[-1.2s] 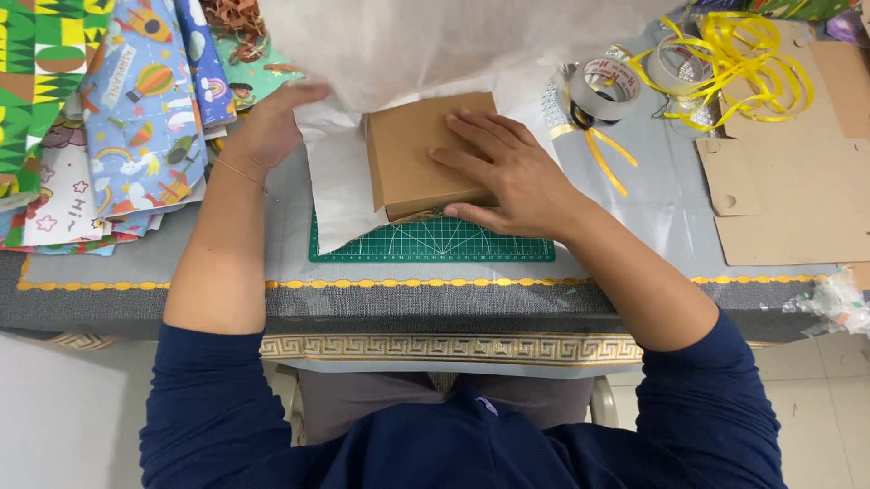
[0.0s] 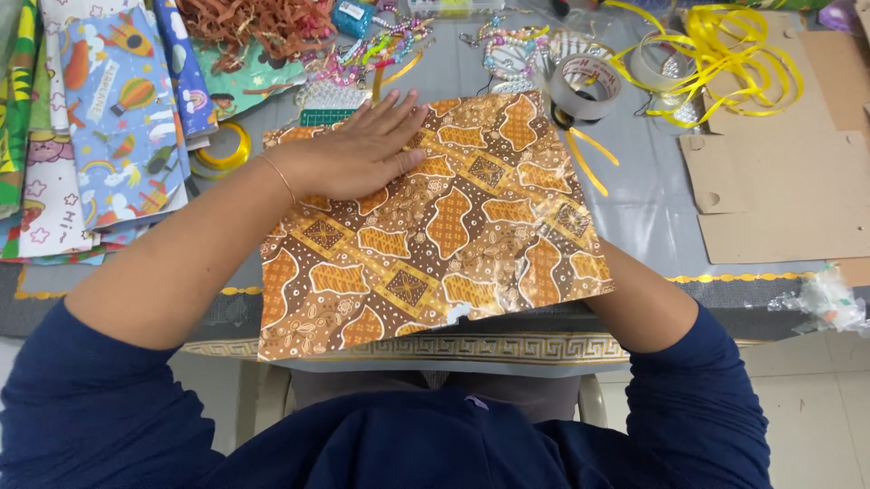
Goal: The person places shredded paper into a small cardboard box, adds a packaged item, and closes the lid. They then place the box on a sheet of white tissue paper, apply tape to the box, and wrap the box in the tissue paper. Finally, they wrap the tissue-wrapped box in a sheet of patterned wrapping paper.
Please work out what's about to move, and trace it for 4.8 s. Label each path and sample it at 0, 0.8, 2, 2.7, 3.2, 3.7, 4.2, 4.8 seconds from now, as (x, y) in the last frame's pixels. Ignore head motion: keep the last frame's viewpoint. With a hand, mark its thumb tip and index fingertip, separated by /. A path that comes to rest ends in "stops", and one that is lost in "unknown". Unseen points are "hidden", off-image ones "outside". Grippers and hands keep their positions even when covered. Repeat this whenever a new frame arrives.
orange and brown patterned wrapping paper with white underside: (435, 217) (430, 215) (422, 206) (418, 206) (421, 207) (429, 197) (432, 196) (427, 202)
left hand: (422, 157)/(427, 106) (431, 204)/(441, 144) (356, 158)/(316, 93) (285, 137)/(295, 120) (401, 201)/(397, 180) (428, 199)/(431, 177) (426, 196)/(433, 177) (373, 186)/(359, 151)
right hand: (482, 243)/(472, 223) (492, 307)/(480, 338) (442, 187)/(436, 184) (442, 189)/(438, 187) (446, 187)/(440, 186) (514, 178)/(510, 176) (557, 162)/(566, 155) (475, 184)/(463, 185)

